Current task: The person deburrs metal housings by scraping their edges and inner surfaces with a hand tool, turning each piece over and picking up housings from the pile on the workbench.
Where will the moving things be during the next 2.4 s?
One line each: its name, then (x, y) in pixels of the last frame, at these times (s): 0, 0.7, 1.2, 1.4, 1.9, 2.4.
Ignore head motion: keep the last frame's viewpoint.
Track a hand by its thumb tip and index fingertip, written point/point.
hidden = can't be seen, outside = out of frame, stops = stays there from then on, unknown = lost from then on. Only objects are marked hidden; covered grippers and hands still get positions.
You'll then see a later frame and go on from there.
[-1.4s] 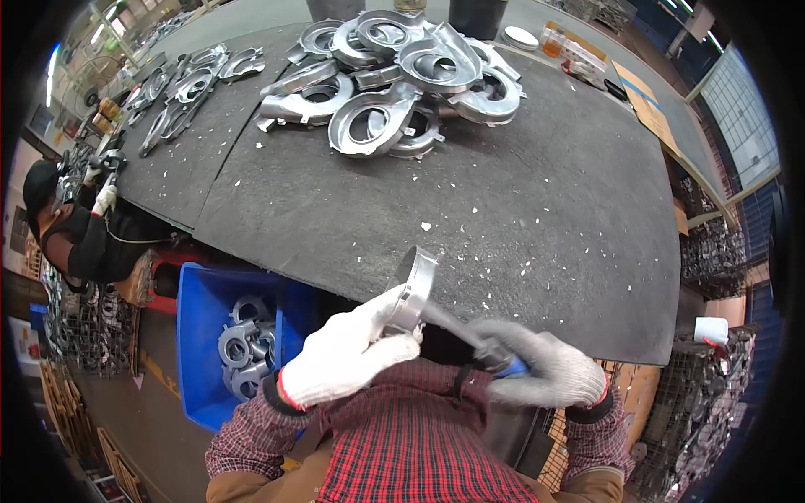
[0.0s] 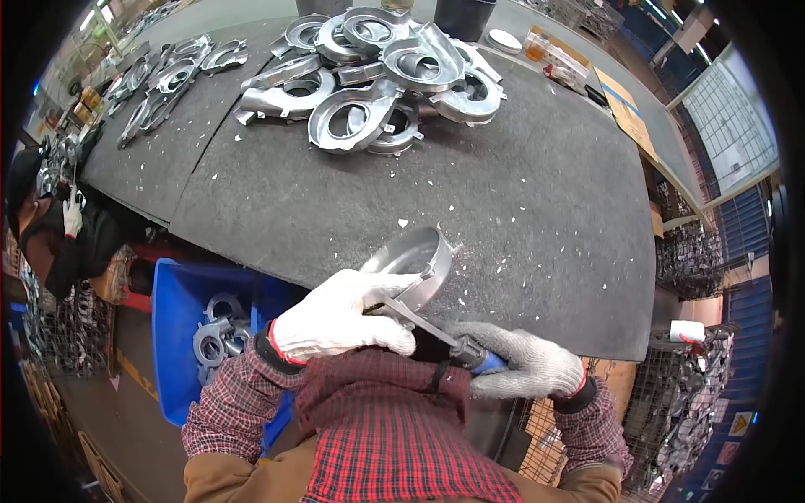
silver metal housing: (410, 273) (394, 269) (404, 269) stops
metal file with blue handle: (453, 342) (434, 321) (450, 308) (448, 302) (459, 292) (436, 303)
left hand: (406, 354)/(422, 290) (412, 295)/(412, 250) (413, 283)/(409, 233) (413, 279)/(409, 231) (420, 271)/(420, 235) (411, 347)/(435, 251)
right hand: (472, 385)/(451, 324) (440, 371)/(443, 306) (451, 351)/(465, 289) (447, 346)/(464, 286) (451, 348)/(467, 283) (454, 343)/(456, 284)

